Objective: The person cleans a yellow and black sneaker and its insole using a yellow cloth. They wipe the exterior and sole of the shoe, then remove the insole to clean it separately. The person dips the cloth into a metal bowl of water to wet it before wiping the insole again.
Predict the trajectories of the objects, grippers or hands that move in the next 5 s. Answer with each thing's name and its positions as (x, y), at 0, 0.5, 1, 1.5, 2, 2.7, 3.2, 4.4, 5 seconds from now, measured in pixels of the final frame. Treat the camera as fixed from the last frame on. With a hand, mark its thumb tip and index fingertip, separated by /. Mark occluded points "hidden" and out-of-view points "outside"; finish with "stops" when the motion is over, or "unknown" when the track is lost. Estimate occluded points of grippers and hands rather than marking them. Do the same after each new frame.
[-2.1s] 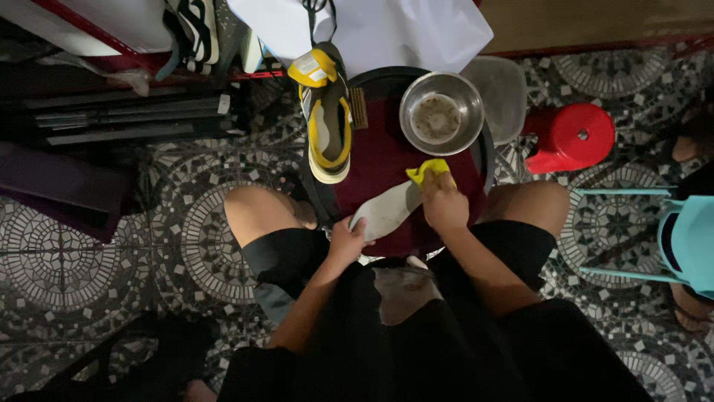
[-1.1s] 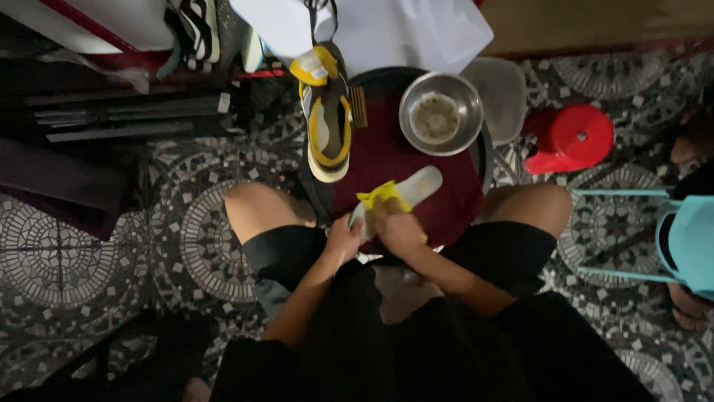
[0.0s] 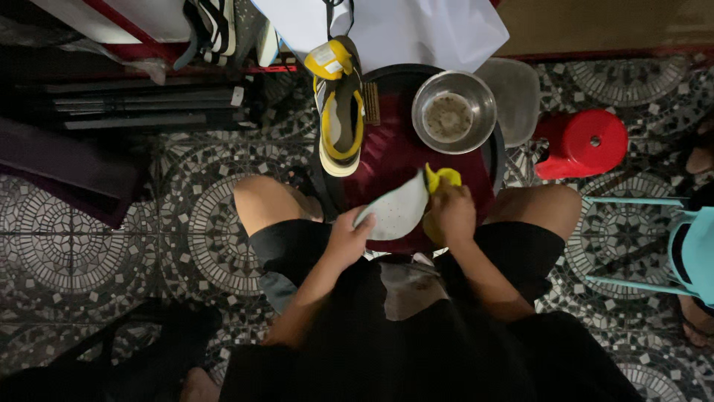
grey insole with green underside: (396, 210) (448, 229) (473, 232) (435, 200) (379, 163) (437, 192) (448, 212) (460, 112) (477, 104)
yellow cloth: (442, 184) (437, 210) stops
left hand: (374, 215)/(377, 211) (365, 240)/(374, 237) (375, 252)/(381, 266) (334, 192)/(345, 181) (389, 167)/(389, 165) (425, 206)/(431, 216) (442, 227)/(448, 240) (471, 125)/(442, 135) (460, 100)/(458, 92)
right hand: (439, 193)/(442, 175) (474, 232)/(460, 198) (459, 239)/(474, 222) (500, 194)/(509, 194) (412, 237)/(413, 244) (437, 209)/(446, 189) (459, 198)/(456, 179) (505, 82)/(493, 102) (505, 111)/(512, 88)

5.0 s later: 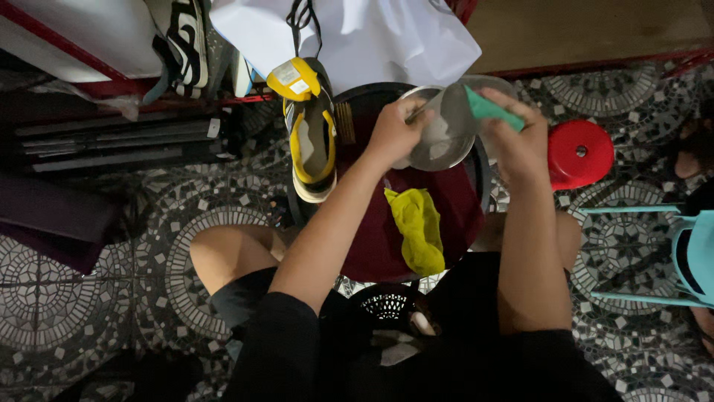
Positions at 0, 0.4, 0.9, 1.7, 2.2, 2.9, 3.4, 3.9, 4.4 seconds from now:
grey insole with green underside: (452, 112) (445, 135) (457, 135) (444, 117) (437, 108) (439, 114) (441, 119) (437, 170) (357, 207)
left hand: (434, 109)/(431, 101) (430, 107)/(442, 95) (436, 113)/(469, 92) (430, 100)/(428, 115) (424, 104)/(427, 107) (424, 105)/(420, 109) (451, 135)/(427, 101) (399, 179)/(409, 177) (352, 247)/(355, 216)
right hand: (482, 115)/(486, 91) (449, 156)/(469, 103) (441, 136)/(436, 129) (420, 128)/(420, 117) (433, 118)/(442, 124) (422, 122)/(435, 131) (427, 133)/(448, 108) (478, 144)/(493, 127) (421, 189)/(434, 191)

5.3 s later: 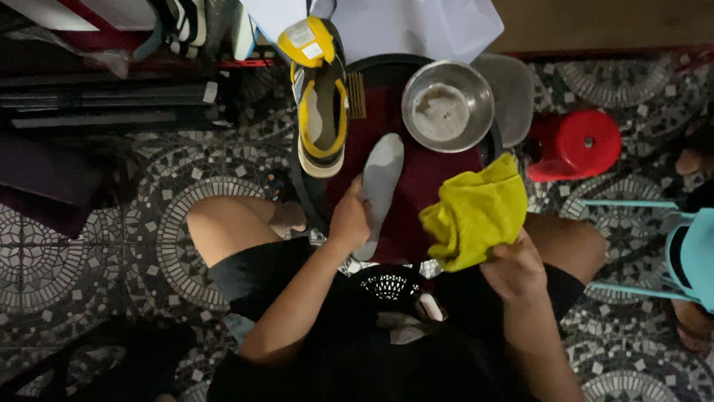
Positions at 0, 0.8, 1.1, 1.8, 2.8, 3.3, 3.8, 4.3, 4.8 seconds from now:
grey insole with green underside: (378, 192) (389, 192) (419, 173) (378, 209) (416, 173) (365, 210) (378, 203) (375, 204) (361, 214)
yellow cloth: (476, 212) (509, 192) (383, 194) (408, 186) (384, 186) (397, 178) (416, 174) (412, 172) (399, 183)
left hand: (368, 201)/(361, 178) (378, 212)/(369, 183) (380, 218)/(376, 191) (381, 218)/(372, 188) (366, 230)/(359, 220) (363, 238)/(358, 223) (359, 239)/(358, 223) (359, 237)/(357, 224) (358, 239)/(354, 231)
right hand: (495, 246)/(489, 218) (473, 205)/(483, 197) (378, 201)/(370, 185) (407, 199)/(397, 182) (389, 205)/(374, 184) (396, 198)/(383, 173) (415, 190)/(404, 165) (415, 189)/(397, 169) (403, 207)/(382, 184)

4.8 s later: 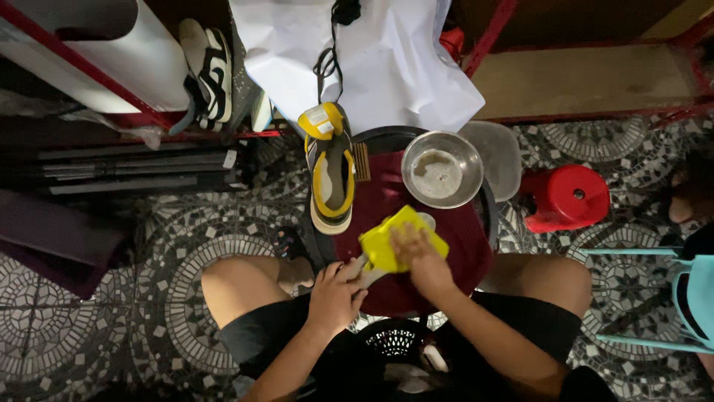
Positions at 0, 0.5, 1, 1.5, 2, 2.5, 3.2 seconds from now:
grey insole with green underside: (368, 269) (365, 271) (420, 223) (414, 227) (372, 264) (380, 261) (393, 249)
yellow cloth: (402, 239) (403, 242) (400, 249) (387, 249) (402, 233) (415, 233) (406, 289)
right hand: (407, 262)/(386, 241) (409, 265)/(390, 240) (410, 259)/(390, 242) (387, 265)/(370, 251) (396, 255)/(386, 223) (421, 250)/(401, 228) (435, 303)/(401, 280)

